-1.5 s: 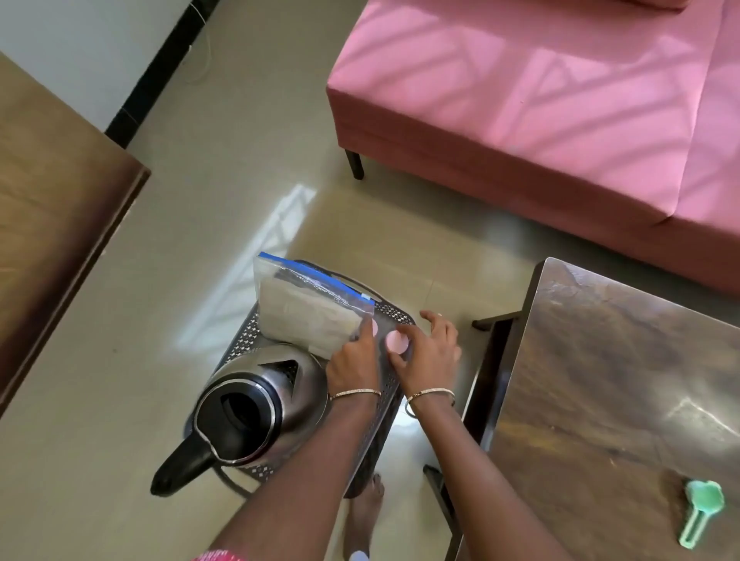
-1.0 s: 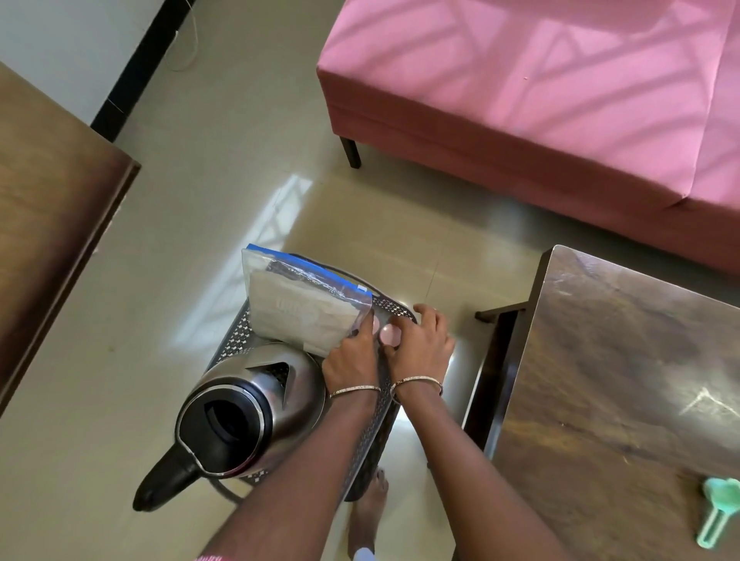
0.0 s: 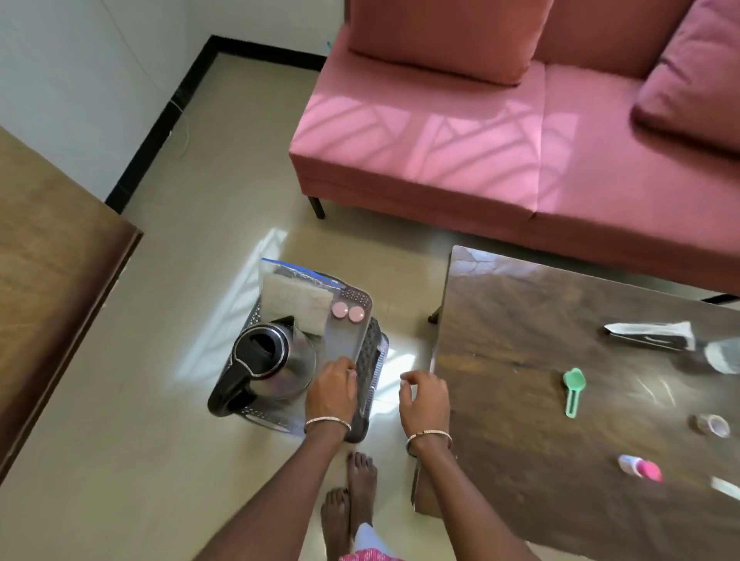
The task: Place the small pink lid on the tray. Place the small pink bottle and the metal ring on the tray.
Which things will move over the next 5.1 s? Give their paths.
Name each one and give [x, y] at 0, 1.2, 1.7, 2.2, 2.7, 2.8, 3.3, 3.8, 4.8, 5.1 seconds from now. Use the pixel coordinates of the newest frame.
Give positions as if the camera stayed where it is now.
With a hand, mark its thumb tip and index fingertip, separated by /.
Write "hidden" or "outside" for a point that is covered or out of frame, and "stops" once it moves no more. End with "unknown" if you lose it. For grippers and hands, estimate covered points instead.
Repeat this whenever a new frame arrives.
small bottle with bright pink cap: [641, 467] [641, 467] [641, 467] [641, 456] [600, 449] [583, 448] [435, 427] [346, 355] [339, 322] [339, 322]
metal ring: [712, 426] [712, 426] [712, 426] [700, 437] [655, 466] [636, 464] [487, 426] [377, 365] [352, 327] [350, 328]
left hand: [351, 369]/[353, 369] [660, 482]/[650, 470] [664, 498]/[650, 461] [650, 464]/[639, 451] [609, 462]/[598, 446] [592, 462]/[581, 440] [445, 438]/[439, 421] [349, 361]/[343, 349] [339, 324]/[331, 314] [339, 325]/[330, 308]
right hand: [405, 382]/[400, 378] outside/[731, 529] outside [709, 449]/[709, 430] [656, 474]/[666, 464] [635, 472]/[645, 462] [478, 437]/[490, 424] [371, 371]/[377, 356] [354, 332]/[355, 325] [354, 331]/[354, 324]

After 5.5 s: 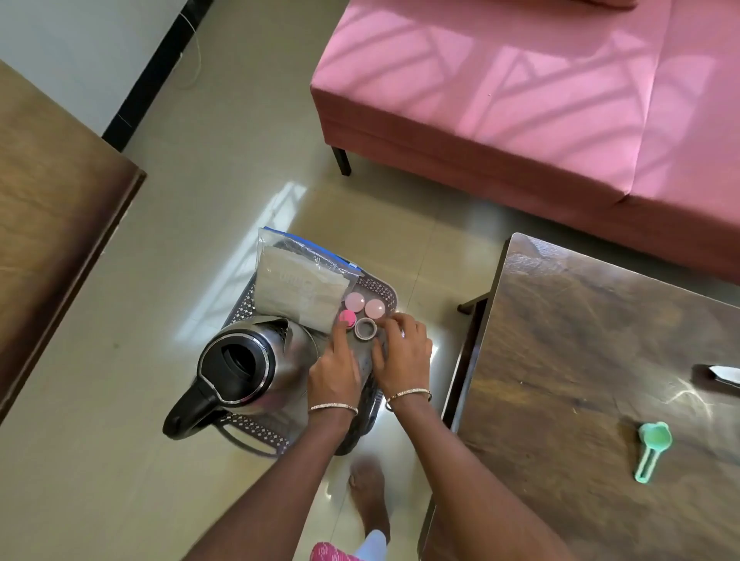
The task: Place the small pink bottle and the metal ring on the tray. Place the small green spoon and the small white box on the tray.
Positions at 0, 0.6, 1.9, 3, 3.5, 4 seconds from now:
small green spoon: [652, 449] [652, 449] [658, 448] outside outside [582, 542]
left hand: [350, 350]/[341, 316] [460, 417]/[460, 414] [667, 459]/[653, 462] outside outside [577, 557]/[581, 557]
right hand: [380, 346]/[379, 329] [521, 441]/[516, 438] outside outside outside outside

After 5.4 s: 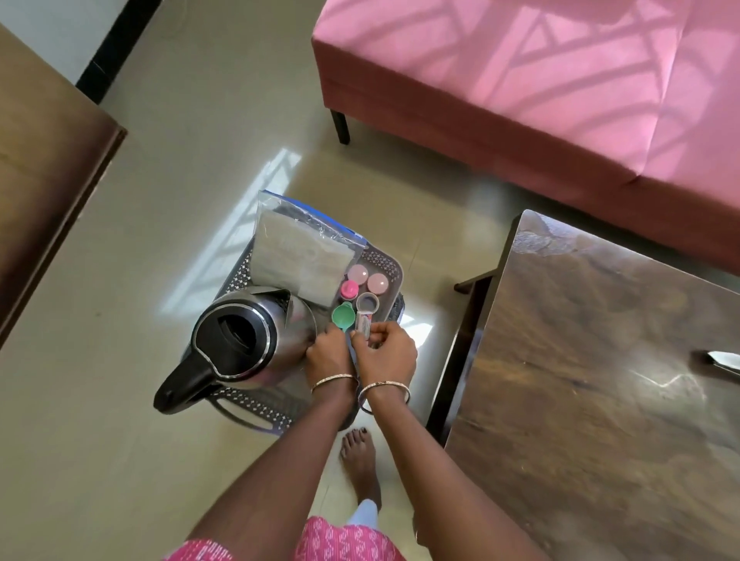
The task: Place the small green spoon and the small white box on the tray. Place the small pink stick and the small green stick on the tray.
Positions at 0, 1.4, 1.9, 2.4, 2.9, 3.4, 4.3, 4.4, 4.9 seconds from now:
small white box: [363, 326] [350, 338] stops
left hand: [332, 335]/[331, 339] [326, 378]/[340, 352] [331, 369]/[344, 346] [416, 408]/[428, 398] [673, 522]/[687, 519] outside outside outside outside
right hand: [355, 331]/[364, 333] [352, 349]/[357, 351] [391, 369]/[391, 370] [475, 420]/[470, 416] [729, 559]/[721, 553] outside outside outside outside

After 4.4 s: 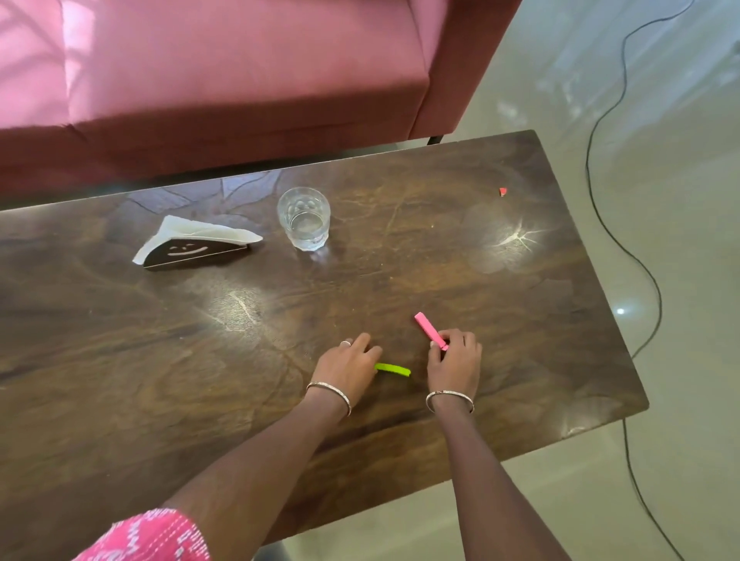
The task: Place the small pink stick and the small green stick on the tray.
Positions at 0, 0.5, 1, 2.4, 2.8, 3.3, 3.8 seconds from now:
small pink stick: [431, 332] [370, 396] [187, 442] outside outside outside outside
small green stick: [391, 369] [329, 373] [178, 428] outside outside outside outside
left hand: [373, 361]/[373, 353] [316, 394]/[303, 386] [141, 462]/[135, 451] outside outside outside outside
right hand: [439, 345]/[440, 339] [378, 404]/[381, 397] [193, 430]/[196, 421] outside outside outside outside

